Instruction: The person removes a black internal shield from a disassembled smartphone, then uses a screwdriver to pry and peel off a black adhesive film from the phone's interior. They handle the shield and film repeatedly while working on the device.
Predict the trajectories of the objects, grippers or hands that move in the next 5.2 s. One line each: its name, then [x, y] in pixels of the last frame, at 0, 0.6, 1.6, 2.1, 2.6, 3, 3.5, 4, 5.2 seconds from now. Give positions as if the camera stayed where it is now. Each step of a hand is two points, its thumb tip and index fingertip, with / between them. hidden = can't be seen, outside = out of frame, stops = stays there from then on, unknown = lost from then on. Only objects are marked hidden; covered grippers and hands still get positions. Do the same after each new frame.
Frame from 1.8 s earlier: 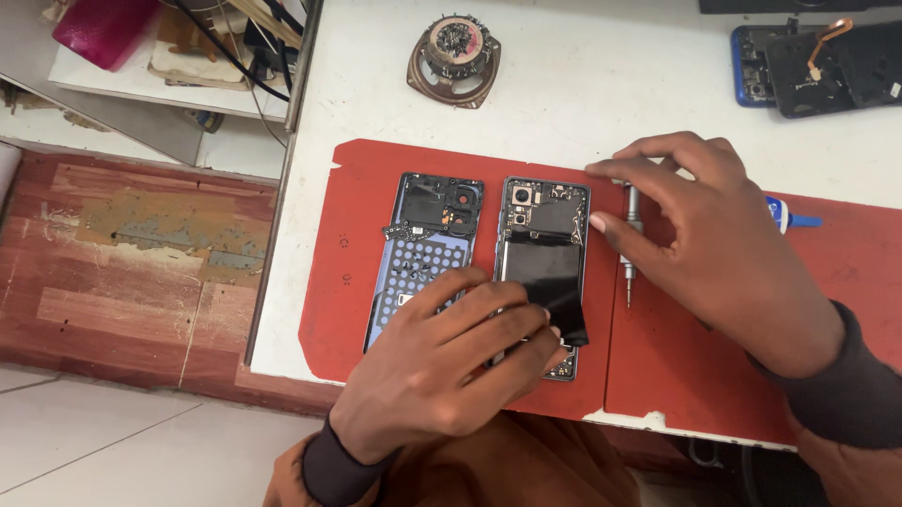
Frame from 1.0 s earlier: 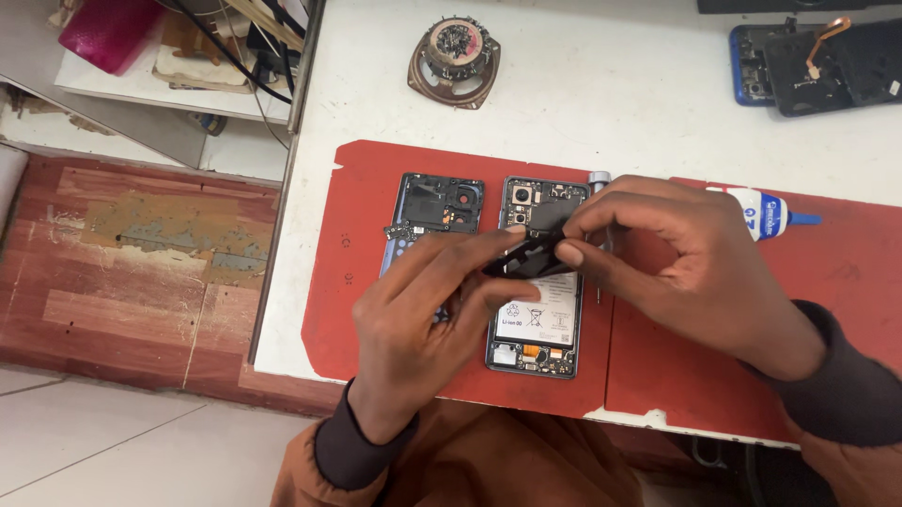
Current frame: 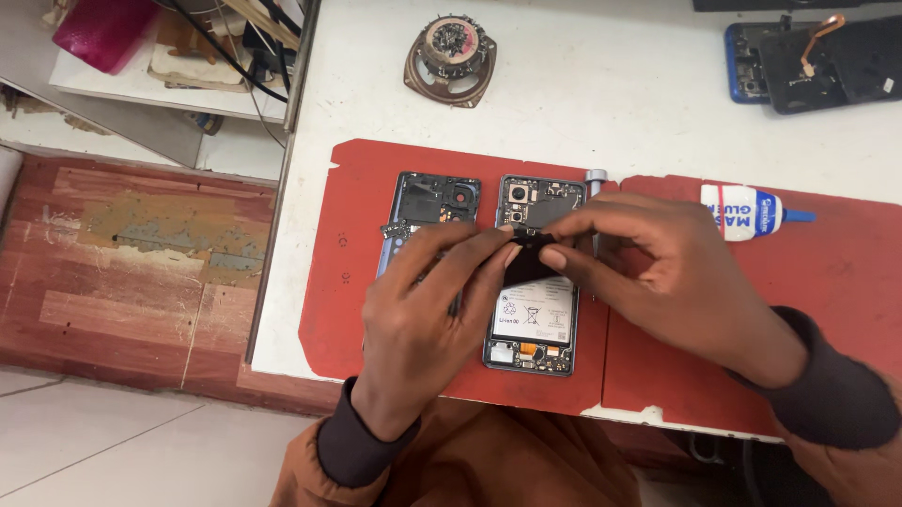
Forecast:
black shielding film: [528, 259] [523, 264] [515, 262] [535, 244] [541, 284] [539, 265] [543, 183] [536, 175] [536, 266]
silver precision screwdriver: [595, 237] [595, 237] [595, 237] [587, 239] [590, 230] [593, 232] [652, 188] [553, 262] [685, 155]
left hand: [507, 251]/[503, 226] [518, 256]/[514, 234] [492, 251]/[484, 236] [482, 298]/[503, 285] [500, 355]/[496, 319] [502, 365]/[498, 283] [494, 281]/[509, 209] [485, 252]/[506, 203] [485, 363]/[502, 285]
right hand: [553, 268]/[543, 244] [552, 268]/[542, 237] [551, 257]/[543, 234] [583, 229]/[598, 176] [576, 243]/[592, 177] [587, 249]/[596, 180] [661, 217]/[715, 97] [558, 291]/[579, 191] [714, 180]/[757, 107]

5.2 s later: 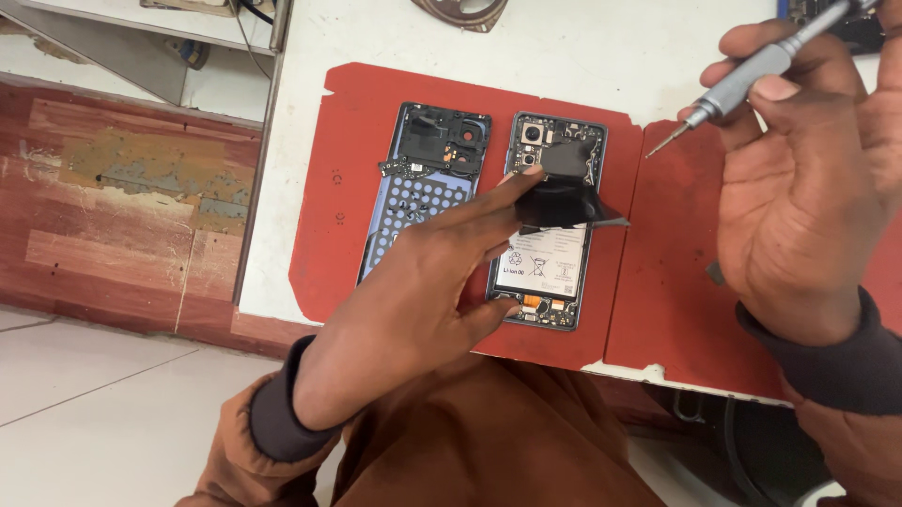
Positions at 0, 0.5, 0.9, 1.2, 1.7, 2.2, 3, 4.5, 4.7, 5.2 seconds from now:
opened smartphone with exposed battery: [547, 225] [547, 225] [547, 225] [547, 225] [547, 225] [547, 225] [547, 225] [603, 197] [606, 193] [589, 193]
black shielding film: [564, 204] [572, 200] [567, 197] [561, 201] [566, 216] [566, 209] [555, 237] [582, 243] [586, 239] [641, 270]
silver precision screwdriver: [747, 79] [723, 99] [656, 149] [654, 151] [660, 160] [661, 141] [686, 168] hidden hidden hidden
left hand: [501, 307]/[524, 224] [509, 311]/[532, 225] [515, 307]/[519, 235] [512, 304]/[528, 216] [537, 299]/[518, 245] [538, 299]/[506, 263] [487, 278]/[485, 255] [551, 213]/[580, 80] [546, 218]/[580, 88] [555, 190]/[587, 25]
right hand: [780, 108]/[845, 18] [725, 99]/[788, 1] [640, 157]/[624, 95] [632, 154]/[622, 104] [633, 160]/[622, 103] [641, 138]/[635, 75] [654, 151]/[656, 103] [657, 144]/[669, 63] [673, 148]/[680, 64] [682, 130]/[662, 67]

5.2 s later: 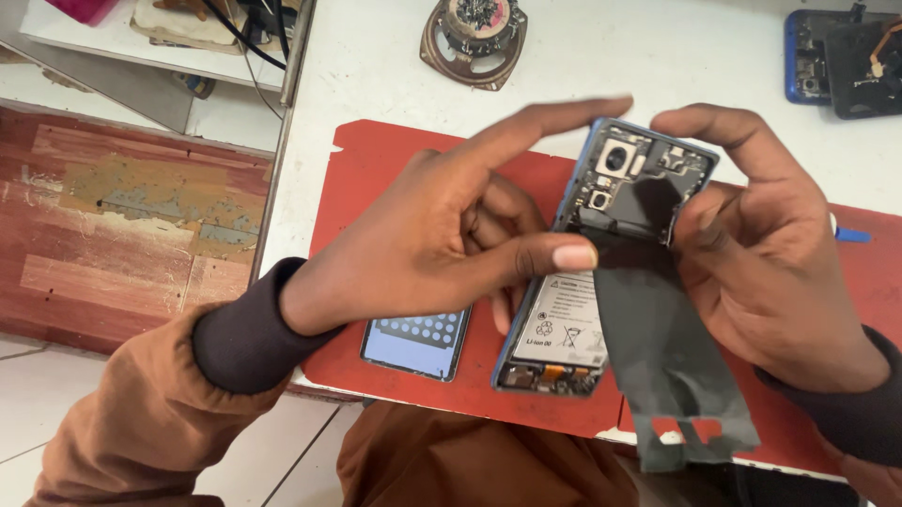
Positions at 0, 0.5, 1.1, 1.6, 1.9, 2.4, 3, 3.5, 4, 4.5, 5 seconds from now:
opened smartphone with exposed battery: [603, 259] [578, 270] [575, 265] [547, 249] [536, 280] [518, 268] [530, 263] [524, 251] stops
black shielding film: [662, 349] [675, 120] [627, 127] [538, 235] [561, 249] [562, 232] [544, 248] [522, 237] [528, 239] [536, 251] [525, 247]
left hand: [574, 261]/[600, 106] [547, 174]/[577, 101] [573, 287]/[579, 86] [537, 250]/[581, 127] [560, 286]/[600, 142] [554, 242]/[586, 142] [547, 262]/[577, 123] [542, 276]/[562, 109] [551, 268]/[572, 115] [552, 251]/[577, 117] [547, 259]/[566, 114]
right hand: [689, 201]/[667, 139] [663, 280]/[660, 132] [665, 224]/[639, 112] [613, 298]/[637, 285] [585, 335]/[639, 310] [570, 311]/[570, 285] [592, 307]/[607, 280] [582, 329]/[622, 265] [617, 321]/[611, 311] [622, 283]/[596, 276] [618, 285]/[616, 274]

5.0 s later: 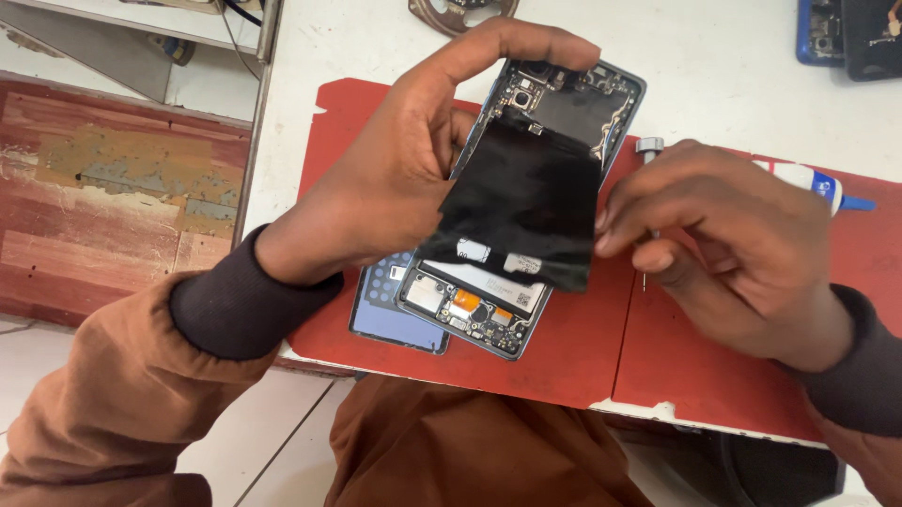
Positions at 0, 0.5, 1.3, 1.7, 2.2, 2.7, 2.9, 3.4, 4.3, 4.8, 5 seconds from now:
opened smartphone with exposed battery: [519, 211] [519, 215] [516, 214] [516, 218] [516, 212] [516, 213] [519, 208] [524, 198] [534, 196] [537, 203] [540, 210]
black shielding film: [521, 206] [527, 214] [515, 210] [509, 218] [523, 203] [547, 239] [537, 238] [510, 220] [513, 229] [531, 243] [524, 252]
left hand: [547, 224]/[570, 61] [544, 224]/[574, 68] [555, 226]/[578, 66] [547, 227]/[574, 63] [546, 216]/[565, 73] [548, 216]/[584, 73] [557, 215]/[584, 62] [547, 222]/[566, 15] [562, 235]/outside [571, 239]/[575, 5] [556, 233]/[570, 16]
right hand: [622, 253]/[621, 241] [609, 247]/[606, 227] [695, 167]/[691, 153] [704, 177]/[710, 156] [619, 229]/[621, 204] [615, 288]/[599, 242] [591, 254]/[611, 220] [605, 216]/[611, 198] [637, 210]/[625, 196] [628, 246]/[627, 224] [592, 239]/[615, 215]

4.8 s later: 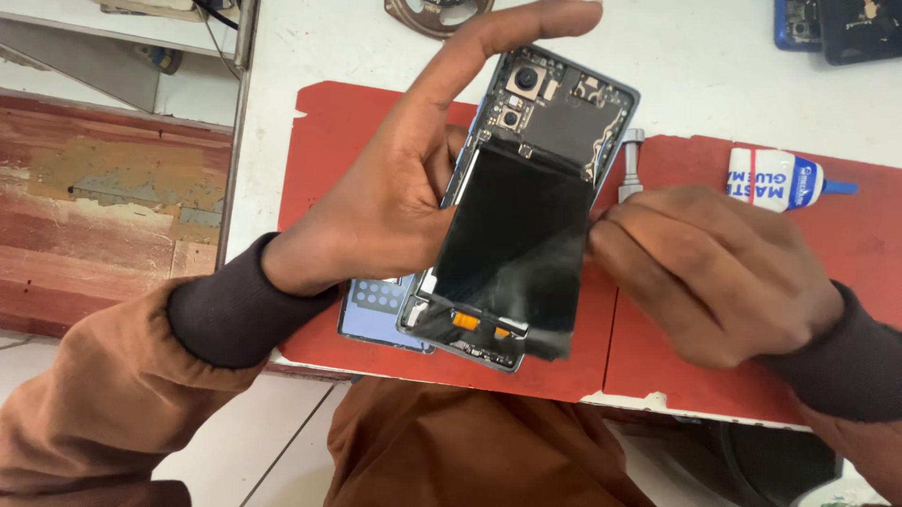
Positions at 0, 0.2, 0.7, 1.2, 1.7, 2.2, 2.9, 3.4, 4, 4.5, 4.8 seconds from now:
opened smartphone with exposed battery: [520, 208] [524, 214] [530, 222] [512, 215] [511, 204] [518, 197] [508, 209] [526, 210] [516, 210] [511, 178] [523, 195]
black shielding film: [516, 248] [510, 257] [502, 269] [516, 174] [594, 156] [574, 163] [624, 102] [591, 127] [580, 94] [608, 86] [628, 112]
left hand: [555, 244]/[550, 12] [540, 238]/[546, 22] [548, 253]/[552, 14] [541, 206]/[557, 16] [551, 191]/[547, 29] [536, 183]/[514, 37] [541, 171]/[540, 57] [546, 182]/[553, 62] [554, 164]/outside [517, 153]/[505, 20] [523, 172]/[519, 59]
right hand: [615, 246]/[612, 225] [580, 240]/[600, 217] [674, 192]/[692, 178] [597, 264]/[583, 232] [593, 265]/[577, 224] [585, 218]/[596, 184] [593, 246]/[596, 219] [591, 227]/[611, 213] [729, 126]/[719, 205] [611, 202]/[597, 187] [580, 221]/[575, 214]

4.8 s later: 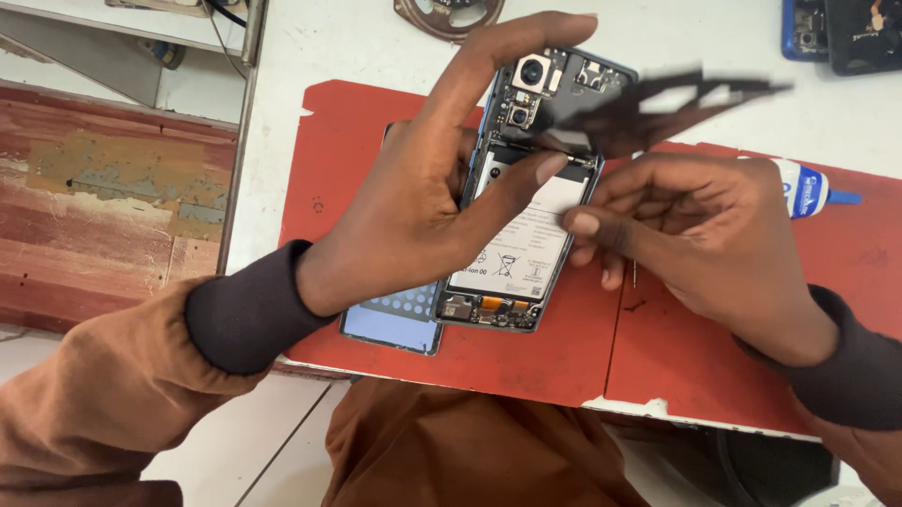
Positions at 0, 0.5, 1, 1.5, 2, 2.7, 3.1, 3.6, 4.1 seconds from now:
opened smartphone with exposed battery: [533, 194] [541, 194] [552, 199] [551, 202] [535, 193] [531, 188] [545, 193] [541, 185] [536, 181]
black shielding film: [641, 113] [620, 137] [677, 164] [682, 137] [641, 76] [620, 79] [663, 167] [626, 63] [642, 61]
left hand: [534, 171]/[535, 58] [538, 168]/[543, 55] [537, 184]/[552, 86] [544, 188]/[566, 67] [548, 176]/[536, 41] [549, 149]/[529, 18] [550, 173]/[543, 4] [550, 159]/[512, 10] [544, 160]/[496, 24]
right hand: [588, 222]/[582, 214] [654, 171]/[617, 175] [639, 181]/[611, 183] [628, 196]/[603, 204] [620, 186]/[587, 196] [622, 182]/[625, 158] [646, 190]/[643, 172] [634, 189]/[638, 170] [639, 214]/[621, 173]

